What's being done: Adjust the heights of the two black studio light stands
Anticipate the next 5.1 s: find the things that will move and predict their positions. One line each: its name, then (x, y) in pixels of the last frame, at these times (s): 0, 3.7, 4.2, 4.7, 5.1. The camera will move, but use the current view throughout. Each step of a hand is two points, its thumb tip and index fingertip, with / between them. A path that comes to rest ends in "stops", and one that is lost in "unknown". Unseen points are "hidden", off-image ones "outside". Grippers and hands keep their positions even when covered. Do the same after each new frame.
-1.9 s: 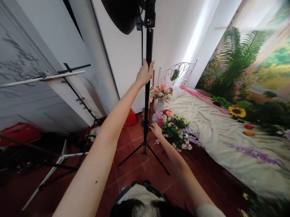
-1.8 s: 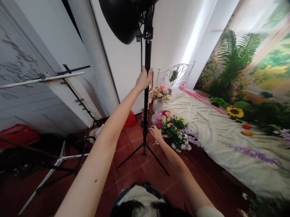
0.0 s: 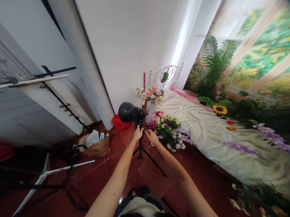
black light stand with round reflector lamp: (140, 128) (168, 178) stops

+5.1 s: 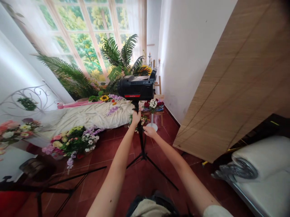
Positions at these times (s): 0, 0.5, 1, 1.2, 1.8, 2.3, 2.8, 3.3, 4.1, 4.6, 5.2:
black light stand with boxy red-labelled light: (139, 124) (139, 123) (139, 124) (139, 124) (138, 120) (135, 101) (135, 97) (137, 99) stops
left hand: (140, 108)/(141, 110) (140, 108)/(141, 110) (141, 108)/(141, 112) (140, 108)/(141, 111) (133, 125)/(134, 122) (140, 126)/(138, 122) stops
right hand: (144, 132)/(146, 131) (143, 131)/(145, 131) (145, 136)/(143, 132) (143, 131)/(143, 127) (136, 124)/(137, 122) (131, 102)/(133, 101) (129, 88)/(131, 87) (141, 123)/(142, 122) (142, 132)/(145, 130) (144, 128)/(142, 132) (143, 128)/(142, 131)

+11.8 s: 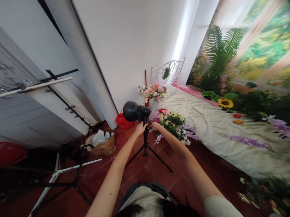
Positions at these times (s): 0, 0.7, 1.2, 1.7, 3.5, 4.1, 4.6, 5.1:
black light stand with round reflector lamp: (146, 130) (146, 130) (145, 130) (145, 130) (145, 115) (145, 98) (146, 99) (147, 100)
right hand: (150, 132)/(152, 129) (149, 130)/(150, 128) (148, 129)/(149, 131) (149, 131)/(149, 130) (141, 107)/(144, 106) (142, 64)/(141, 61) (150, 113)/(152, 115) (151, 127)/(149, 132)

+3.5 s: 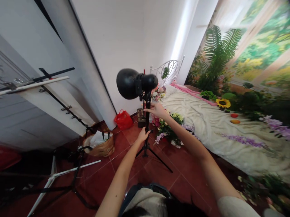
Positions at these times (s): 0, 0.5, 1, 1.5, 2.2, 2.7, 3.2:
black light stand with round reflector lamp: (148, 118) (149, 101) stops
right hand: (144, 110)/(147, 108) (150, 64)/(147, 61) (153, 116)/(155, 117) (153, 128)/(151, 134) (153, 129)/(152, 134) (154, 129)/(153, 133) (153, 132)/(153, 132)

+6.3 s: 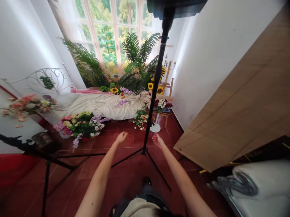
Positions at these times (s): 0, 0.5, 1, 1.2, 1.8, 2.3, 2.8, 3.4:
black light stand with boxy red-labelled light: (153, 99) (153, 94) (151, 94) (150, 97) (148, 113) (148, 116) stops
right hand: (156, 135)/(154, 137) (156, 121)/(157, 125) (154, 123)/(156, 125) (157, 125)/(157, 124) (156, 131)/(158, 130) (156, 125)/(158, 125) (156, 120)/(156, 125) (156, 122)/(157, 124)

